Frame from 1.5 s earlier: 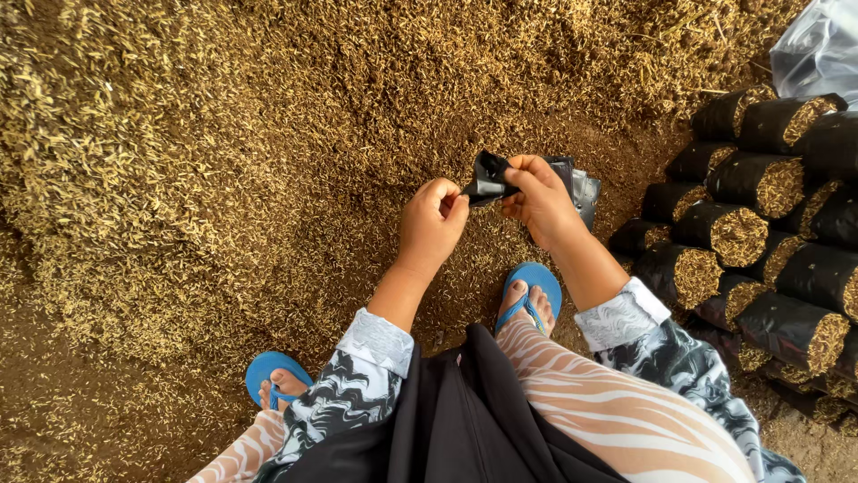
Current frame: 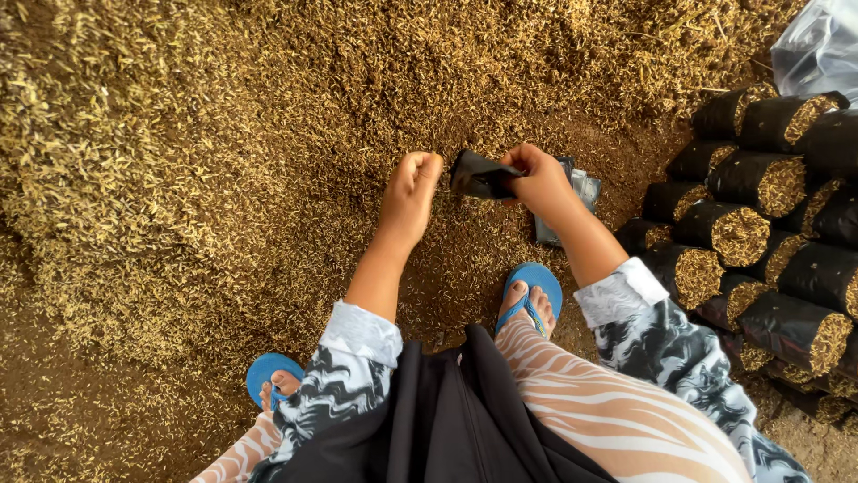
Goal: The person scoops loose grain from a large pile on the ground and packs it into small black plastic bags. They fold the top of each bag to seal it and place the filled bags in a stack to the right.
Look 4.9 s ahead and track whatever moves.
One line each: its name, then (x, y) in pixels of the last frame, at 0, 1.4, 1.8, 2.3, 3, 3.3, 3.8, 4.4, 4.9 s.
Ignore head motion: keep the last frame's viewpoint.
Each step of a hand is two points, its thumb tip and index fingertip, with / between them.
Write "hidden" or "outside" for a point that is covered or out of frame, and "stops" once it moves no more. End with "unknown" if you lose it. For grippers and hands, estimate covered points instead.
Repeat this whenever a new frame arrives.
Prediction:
small black plastic bag: (483, 177) (459, 183) (466, 171) (475, 192) (481, 164) (470, 181) (465, 195) (458, 182) (386, 172)
left hand: (439, 152)/(439, 157) (422, 185)/(421, 194) (434, 180)/(432, 187) (440, 188)/(437, 189) (431, 178)/(433, 173) (451, 157)/(432, 178) (441, 187)/(433, 195) (459, 216)/(440, 183) (367, 171)/(362, 168)
right hand: (500, 181)/(501, 166) (515, 152)/(525, 147) (464, 206)/(486, 201) (488, 160)/(496, 190) (466, 193)/(467, 183) (465, 223)/(465, 218) (492, 171)/(475, 178) (486, 164)/(460, 169) (483, 167)/(477, 156)

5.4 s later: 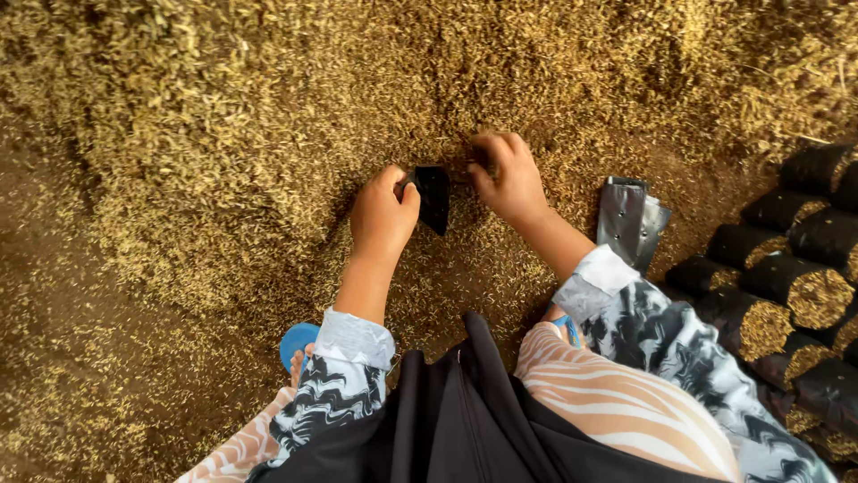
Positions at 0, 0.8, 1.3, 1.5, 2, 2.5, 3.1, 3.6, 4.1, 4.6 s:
small black plastic bag: (430, 197) (465, 195) (466, 199) (463, 196) (468, 191) (468, 194) (462, 203) (462, 203) (470, 208) (487, 206)
left hand: (412, 185)/(403, 185) (450, 196)/(442, 193) (447, 198)/(439, 200) (446, 196)/(437, 196) (455, 191)/(437, 173) (463, 207)/(435, 204) (452, 212)/(438, 208) (451, 210)/(438, 205) (449, 207)/(444, 209) (461, 207)/(462, 212)
right hand: (474, 170)/(478, 138) (489, 154)/(483, 151) (479, 197)/(501, 171) (483, 189)/(488, 173) (485, 71)/(508, 13) (507, 128)/(516, 112) (495, 168)/(494, 154) (490, 178)/(491, 160) (493, 176)/(487, 173) (480, 259)/(469, 220)

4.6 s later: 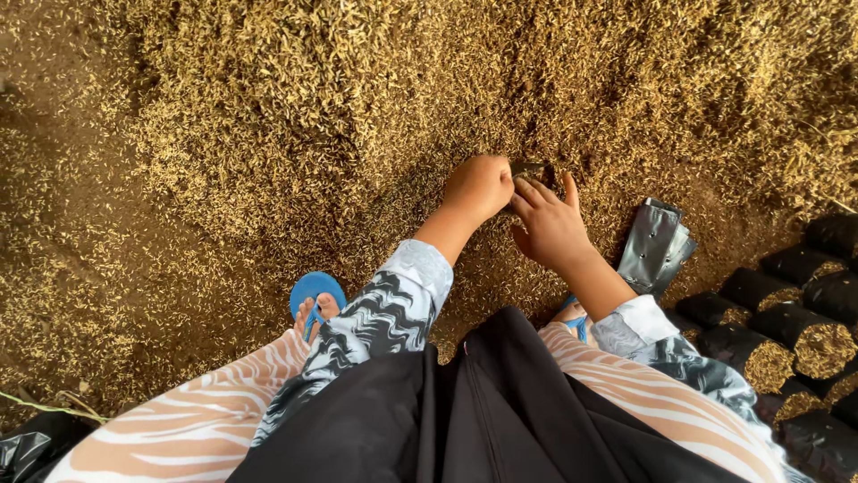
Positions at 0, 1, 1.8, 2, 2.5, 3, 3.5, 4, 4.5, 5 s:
small black plastic bag: (531, 180) (526, 184) (522, 174) (524, 175) (501, 176) (501, 174) (502, 172) (494, 177) (486, 175) (491, 187)
left hand: (505, 177)/(504, 182) (510, 173)/(503, 168) (504, 159)/(503, 158) (503, 159)/(502, 164) (488, 188)/(473, 196) (485, 189)/(469, 202) (487, 189)/(470, 206) (497, 196)/(484, 216) (496, 203)/(486, 218) (473, 191)/(458, 193)
right hand: (512, 230)/(510, 190) (523, 204)/(538, 200) (511, 211)/(511, 173) (511, 218)/(509, 175) (529, 197)/(520, 184) (544, 166)/(545, 131) (538, 152)/(539, 136) (543, 154)/(547, 144) (524, 155)/(519, 151) (527, 169)/(533, 151)

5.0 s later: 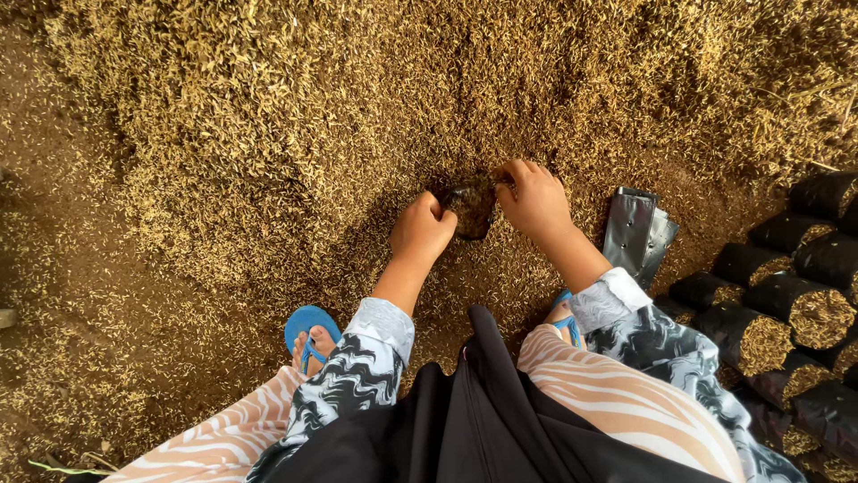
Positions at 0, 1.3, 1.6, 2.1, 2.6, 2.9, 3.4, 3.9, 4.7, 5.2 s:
left hand: (450, 215)/(436, 218) (464, 220)/(444, 234) (463, 220)/(449, 234) (459, 222)/(448, 229) (453, 219)/(450, 221) (451, 219)/(444, 225) (461, 213)/(442, 212) (459, 208)/(448, 201) (457, 186)/(456, 172) (454, 186)/(451, 170)
right hand: (499, 187)/(504, 168) (439, 174)/(427, 136) (475, 180)/(467, 155) (505, 163)/(508, 153) (476, 230)/(469, 207) (460, 259)/(459, 212) (523, 202)/(516, 178) (504, 210)/(500, 191) (583, 154)/(586, 158) (721, 115)/(774, 91)

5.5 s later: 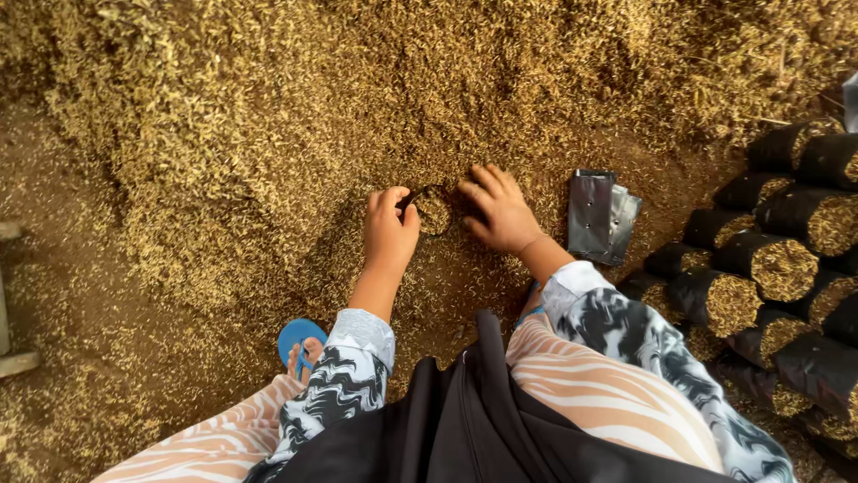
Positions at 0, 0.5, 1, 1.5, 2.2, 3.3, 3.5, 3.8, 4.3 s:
left hand: (412, 207)/(405, 194) (424, 221)/(406, 221) (422, 221)/(414, 227) (418, 224)/(412, 226) (425, 201)/(415, 199) (426, 216)/(414, 235) (426, 216)/(413, 234) (427, 218)/(416, 232) (422, 220)/(417, 224)
right hand: (471, 218)/(467, 183) (477, 172)/(476, 165) (448, 230)/(443, 210) (442, 259)/(430, 225) (432, 196)/(436, 178) (459, 238)/(474, 181) (462, 228)/(461, 188) (479, 205)/(483, 197) (445, 218)/(437, 197)

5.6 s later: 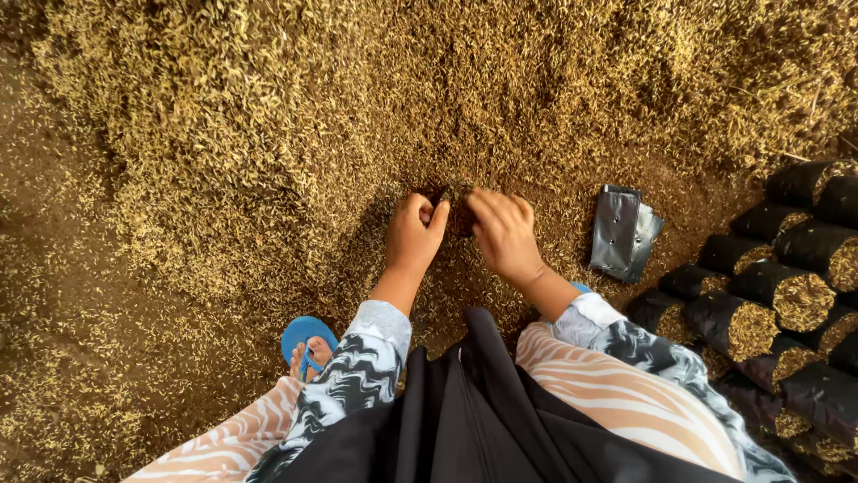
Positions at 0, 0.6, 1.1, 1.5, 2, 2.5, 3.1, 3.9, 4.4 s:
small black plastic bag: (456, 212) (454, 217) (460, 205) (713, 209) outside hidden hidden hidden hidden
left hand: (445, 205)/(429, 215) (440, 219)/(433, 231) (433, 212)/(429, 220) (607, 233)/(612, 244) (660, 248)/(659, 262) (619, 226)/(618, 237) (375, 165)/(384, 160) (332, 185)/(304, 196) (422, 156)/(396, 158)
right hand: (475, 226)/(473, 194) (463, 243)/(455, 207) (468, 235)/(457, 184) (695, 239)/(739, 181) outside outside (405, 94)/(414, 61) (317, 189)/(294, 155) (415, 83)/(404, 71)

